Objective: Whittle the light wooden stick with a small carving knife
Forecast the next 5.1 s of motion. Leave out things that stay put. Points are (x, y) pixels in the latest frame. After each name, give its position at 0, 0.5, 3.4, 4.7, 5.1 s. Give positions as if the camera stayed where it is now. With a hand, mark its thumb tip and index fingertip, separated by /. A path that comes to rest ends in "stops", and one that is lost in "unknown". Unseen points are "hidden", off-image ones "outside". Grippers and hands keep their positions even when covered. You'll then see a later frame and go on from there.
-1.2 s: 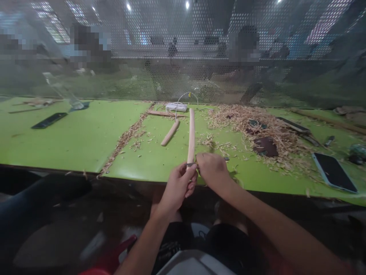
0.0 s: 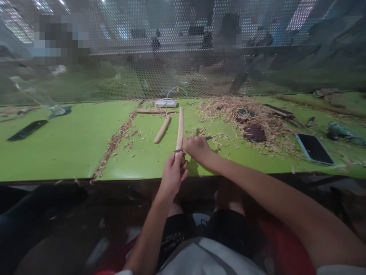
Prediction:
light wooden stick: (180, 137) (177, 142) (193, 151) (189, 196) (191, 183)
small carving knife: (186, 148) hidden (212, 116) (218, 141) (209, 149)
left hand: (186, 151)/(185, 157) (185, 154)/(182, 160) (191, 169)/(186, 180) (194, 166)/(207, 170) (197, 167)/(199, 180)

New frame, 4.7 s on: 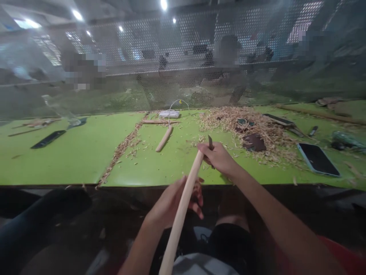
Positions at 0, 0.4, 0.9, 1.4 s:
light wooden stick: (184, 203) (186, 190) (188, 188) (181, 187)
small carving knife: (213, 150) (206, 158) (196, 162) hidden
left hand: (189, 174)/(203, 177) (193, 175)/(194, 188) (196, 171)/(194, 185) (190, 173)/(185, 185)
right hand: (195, 142)/(202, 155) (203, 151)/(204, 157) (198, 158)/(196, 161) unknown

